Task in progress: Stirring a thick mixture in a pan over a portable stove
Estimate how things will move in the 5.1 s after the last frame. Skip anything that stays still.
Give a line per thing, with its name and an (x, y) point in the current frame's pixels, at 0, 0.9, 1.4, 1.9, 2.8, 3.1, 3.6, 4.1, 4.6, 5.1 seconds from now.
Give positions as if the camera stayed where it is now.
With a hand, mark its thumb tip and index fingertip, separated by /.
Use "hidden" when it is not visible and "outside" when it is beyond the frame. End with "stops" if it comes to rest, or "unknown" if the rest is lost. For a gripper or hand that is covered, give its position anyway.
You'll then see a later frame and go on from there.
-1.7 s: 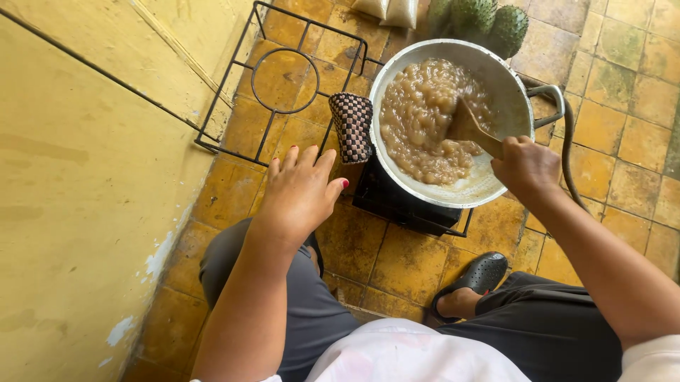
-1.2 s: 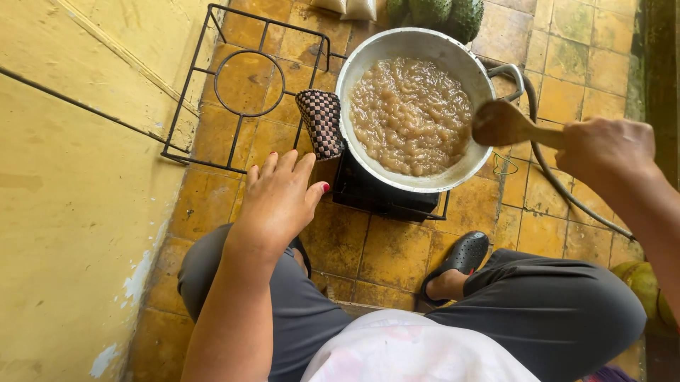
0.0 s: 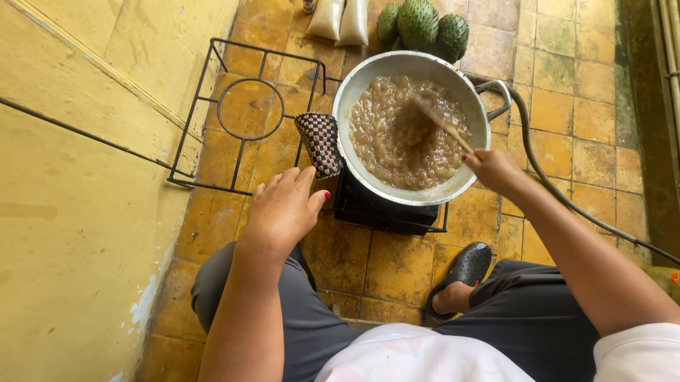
wooden spoon: (443, 125) (399, 181) (399, 118) (441, 186) (476, 124) (491, 114) (405, 93) (475, 130) (485, 152) (486, 144)
left hand: (323, 191)/(311, 171) (325, 200)/(313, 175) (329, 196)/(318, 172) (332, 203)/(320, 182) (329, 202)/(317, 178) (336, 208)/(325, 180) (331, 199)/(318, 177) (333, 197)/(319, 183) (336, 206)/(326, 182) (343, 205)/(334, 181)
right hand: (465, 158)/(469, 161) (444, 211)/(442, 201) (405, 141)/(398, 150) (494, 190)/(503, 203) (515, 154)/(512, 135) (523, 146)/(528, 122) (464, 88)/(451, 84) (515, 165)/(521, 143) (523, 185)/(526, 164) (523, 179)/(526, 158)

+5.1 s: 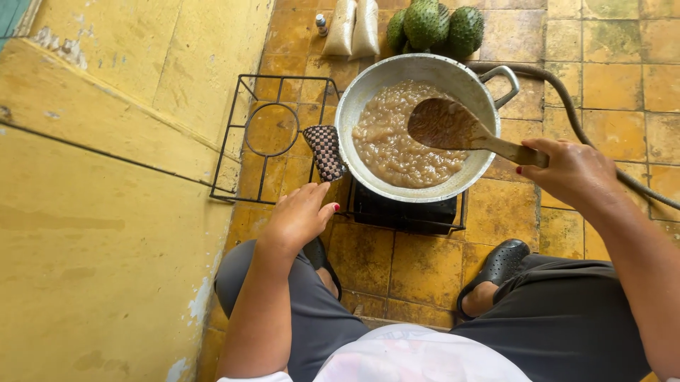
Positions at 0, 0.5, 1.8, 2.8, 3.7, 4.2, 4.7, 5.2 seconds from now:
wooden spoon: (476, 135) (474, 139) (470, 167) stops
right hand: (517, 166)/(524, 144) (516, 169)/(521, 145) (516, 188)/(513, 168) stops

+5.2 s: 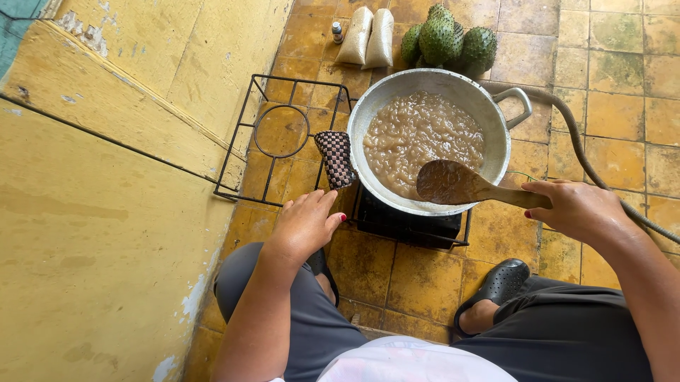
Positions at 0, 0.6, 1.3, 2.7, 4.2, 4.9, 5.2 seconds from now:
wooden spoon: (481, 188) (483, 188) (482, 188) (485, 188) (485, 183) (521, 137) (489, 153)
right hand: (527, 210)/(524, 191) (529, 210)/(525, 191) (530, 211)/(527, 191) (529, 209)/(528, 191) (529, 205)/(529, 185) (561, 166)/(555, 152) (511, 175)/(516, 163)

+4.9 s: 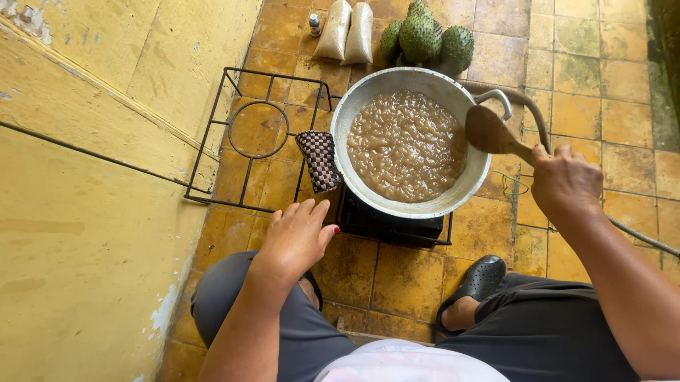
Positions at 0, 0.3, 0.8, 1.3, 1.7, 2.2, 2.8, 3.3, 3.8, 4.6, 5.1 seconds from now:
wooden spoon: (506, 140) (473, 155) (425, 146) (487, 166) (432, 146) (471, 145) (442, 160) (459, 135) (453, 197) (445, 141) (479, 165)
right hand: (544, 170)/(537, 156) (495, 177)/(499, 166) (471, 169)/(465, 149) (514, 190)/(522, 183) (455, 167)/(454, 153) (510, 164)/(509, 160) (463, 182)/(465, 167) (509, 166)/(494, 143) (479, 227)/(484, 208) (463, 164)/(467, 162) (518, 182)/(519, 177)

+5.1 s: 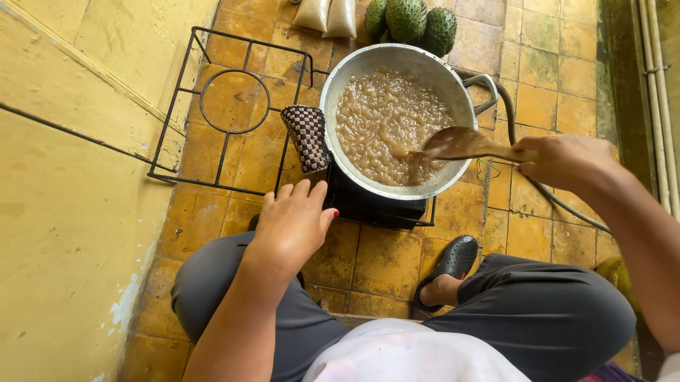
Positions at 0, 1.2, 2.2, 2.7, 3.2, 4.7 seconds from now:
wooden spoon: (478, 146) (486, 115) (443, 122) (441, 149) (410, 125) (428, 125)
left hand: (333, 213)/(321, 195) (331, 213)/(321, 188) (324, 211)/(313, 188) (333, 215)/(321, 192) (318, 205)/(307, 177) (323, 203)/(312, 179)
right hand: (517, 164)/(515, 159) (527, 136)/(526, 125) (490, 144)/(488, 124) (466, 175)/(472, 176) (461, 149)/(454, 129) (458, 157)/(459, 159)

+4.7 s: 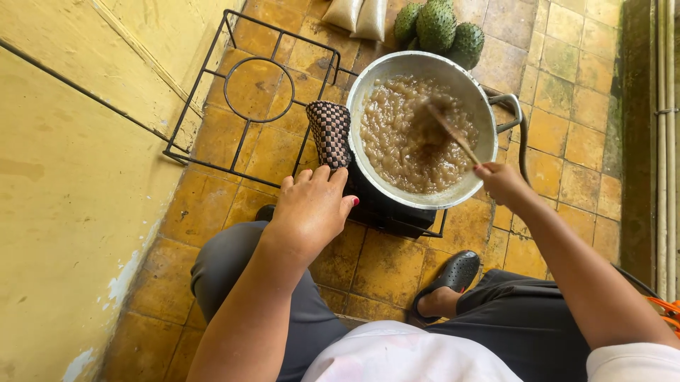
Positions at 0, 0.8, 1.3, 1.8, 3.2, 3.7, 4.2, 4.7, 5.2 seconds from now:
wooden spoon: (453, 135) (442, 197) (391, 112) (464, 130) (467, 91) (442, 117) (517, 148) (488, 102) (438, 84)
left hand: (351, 199)/(341, 173) (345, 203)/(336, 177) (349, 199)/(339, 172) (363, 200)/(352, 176) (349, 204)/(338, 183) (350, 198)/(336, 182) (354, 206)/(342, 190) stops
right hand: (479, 170)/(479, 172) (481, 219)/(473, 211) (388, 136)/(388, 145) (486, 160)/(478, 173) (510, 118)/(506, 93) (519, 119)/(511, 116) (538, 181)/(546, 164) (518, 137)/(522, 110) (479, 99)/(475, 83)

